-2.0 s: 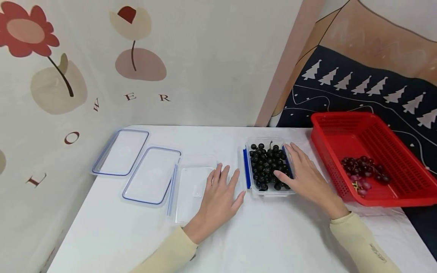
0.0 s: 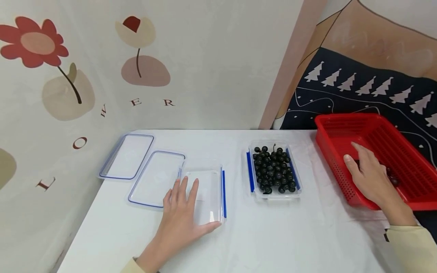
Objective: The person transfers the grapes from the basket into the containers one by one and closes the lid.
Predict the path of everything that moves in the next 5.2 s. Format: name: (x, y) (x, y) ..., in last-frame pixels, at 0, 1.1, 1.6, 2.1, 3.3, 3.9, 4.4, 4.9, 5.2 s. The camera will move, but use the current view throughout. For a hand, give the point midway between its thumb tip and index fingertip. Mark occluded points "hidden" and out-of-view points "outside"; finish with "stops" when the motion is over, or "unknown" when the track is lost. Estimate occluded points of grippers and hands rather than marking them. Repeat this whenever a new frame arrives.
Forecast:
dark red grape bunch: (391, 177) (359, 166) (359, 166) (360, 167) (349, 150) (295, 161) (257, 178) (214, 197) (207, 204)
left hand: (202, 202) (188, 203) (185, 203) (183, 204) stops
right hand: (345, 150) (348, 164) (352, 165) (362, 164) (362, 140) (320, 143) (293, 153) (254, 170) (236, 181)

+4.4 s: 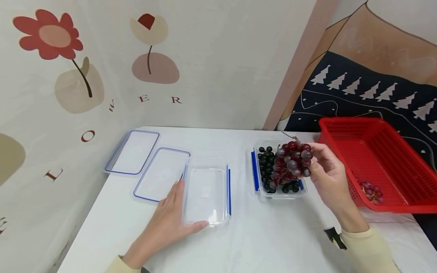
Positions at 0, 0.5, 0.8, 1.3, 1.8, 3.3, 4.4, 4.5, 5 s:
dark red grape bunch: (292, 162) (257, 179) (242, 189) (213, 198) (208, 203) (197, 211) (192, 211) (191, 211) (198, 211)
right hand: (300, 152) (261, 168) (244, 178) (212, 189) (198, 194) (186, 212) (182, 209) (183, 208) (190, 190)

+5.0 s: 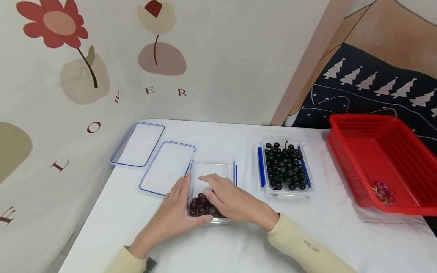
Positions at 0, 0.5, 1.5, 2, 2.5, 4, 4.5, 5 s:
right hand: (196, 186) (226, 181) (305, 163) (333, 160) (353, 155) unknown

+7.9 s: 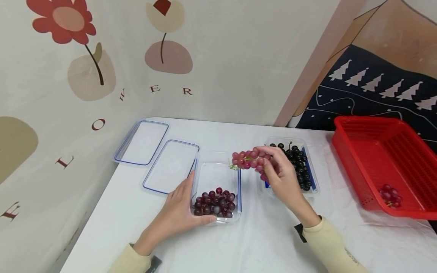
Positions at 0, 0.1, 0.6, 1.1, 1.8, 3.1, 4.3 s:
pink grape bunch: (251, 162) (245, 164) (222, 174) (211, 181) (209, 185) (213, 183) (215, 184)
right hand: (255, 155) (248, 157) (221, 166) (209, 173) (216, 184) (217, 182) (264, 162)

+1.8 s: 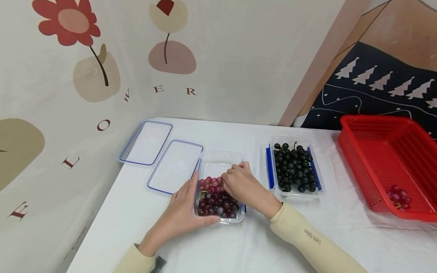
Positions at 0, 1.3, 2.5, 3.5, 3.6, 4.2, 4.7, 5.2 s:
right hand: (220, 184) (221, 183) (268, 163) (307, 155) (313, 155) (341, 159) (361, 160) (370, 162)

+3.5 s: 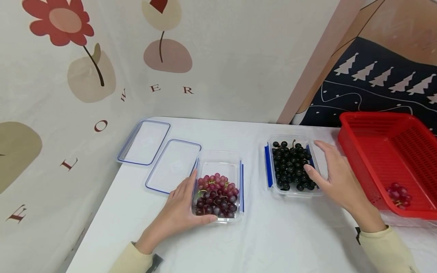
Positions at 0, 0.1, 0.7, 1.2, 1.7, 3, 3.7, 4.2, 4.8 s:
pink grape bunch: (399, 195) (399, 195) (399, 195) hidden hidden hidden hidden hidden (398, 165)
right hand: (305, 153) (311, 154) (340, 157) (361, 158) (369, 160) unknown

